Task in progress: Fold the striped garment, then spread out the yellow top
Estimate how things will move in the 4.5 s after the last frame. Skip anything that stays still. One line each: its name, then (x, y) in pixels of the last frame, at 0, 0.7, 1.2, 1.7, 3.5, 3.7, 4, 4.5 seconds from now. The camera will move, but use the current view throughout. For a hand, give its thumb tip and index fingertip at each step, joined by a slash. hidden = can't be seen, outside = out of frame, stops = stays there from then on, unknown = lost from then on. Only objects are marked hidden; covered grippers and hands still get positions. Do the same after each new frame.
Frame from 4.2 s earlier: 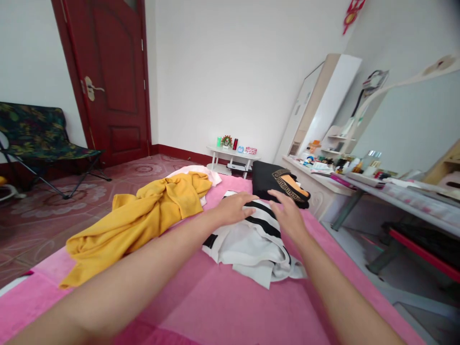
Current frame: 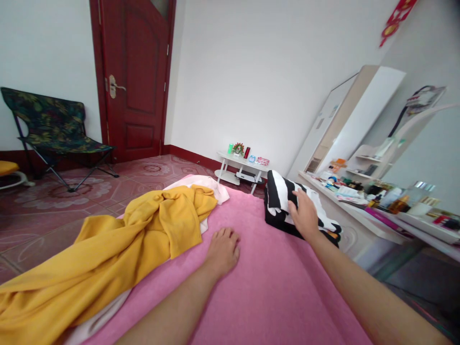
yellow top: (129, 244) (129, 244) (129, 244) (139, 245) (275, 263) (270, 263) (271, 261) (280, 269)
left hand: (239, 246)/(240, 242) (242, 272)/(238, 252) (160, 299)/(180, 269) (149, 224)/(150, 224) (252, 253)/(247, 252) (257, 316)/(248, 298) (260, 342)/(272, 305) (209, 211)/(212, 207)
right hand: (289, 204)/(291, 194) (240, 290)/(237, 289) (237, 286)/(233, 289) (238, 287)/(234, 289) (384, 267)/(391, 255) unknown

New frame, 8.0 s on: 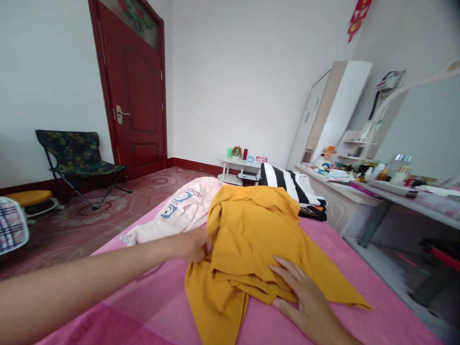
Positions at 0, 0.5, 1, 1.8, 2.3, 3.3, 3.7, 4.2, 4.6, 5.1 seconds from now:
yellow top: (255, 244) (258, 243) (257, 240) (253, 277) (254, 261) (252, 263) (255, 265) (224, 265) stops
left hand: (200, 251)/(208, 252) (213, 233)/(229, 226) (204, 260)/(218, 270) (249, 242)/(251, 229) (239, 217)/(239, 207) (230, 207)/(233, 199) (251, 228)/(250, 223) (233, 222)/(233, 213) (235, 233)/(236, 221) (233, 234)/(236, 220)
right hand: (274, 298)/(269, 268) (310, 302)/(288, 268) (321, 270)/(298, 253) (305, 258)/(306, 261) (304, 220)/(308, 227) (288, 230)/(293, 234) (297, 235)/(297, 239) (273, 261)/(272, 258) (258, 292)/(248, 263) (313, 273)/(315, 272)

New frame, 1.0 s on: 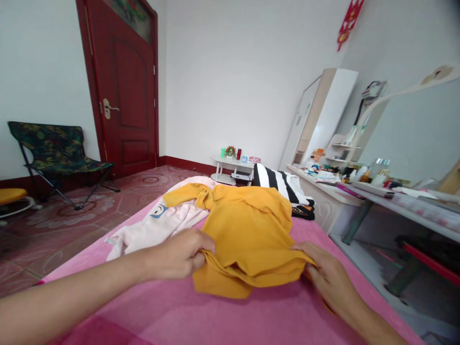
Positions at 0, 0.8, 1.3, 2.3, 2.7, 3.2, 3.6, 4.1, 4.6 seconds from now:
yellow top: (248, 238) (244, 274) (246, 259) (244, 261) (246, 262) (215, 264) (213, 264) (214, 265) (235, 282)
left hand: (196, 260)/(210, 269) (240, 240)/(243, 227) (232, 216)/(232, 206) (223, 206)/(226, 198) (243, 226)/(242, 222) (226, 220)/(225, 212) (227, 232)/(229, 220) (226, 232)/(229, 219) (248, 231)/(251, 218)
right hand: (308, 265)/(287, 250) (294, 254)/(295, 257) (293, 217)/(298, 224) (279, 228)/(284, 231) (287, 233)/(287, 236) (264, 258)/(263, 255) (249, 289)/(240, 261) (301, 268)/(303, 267) (277, 251)/(274, 223)

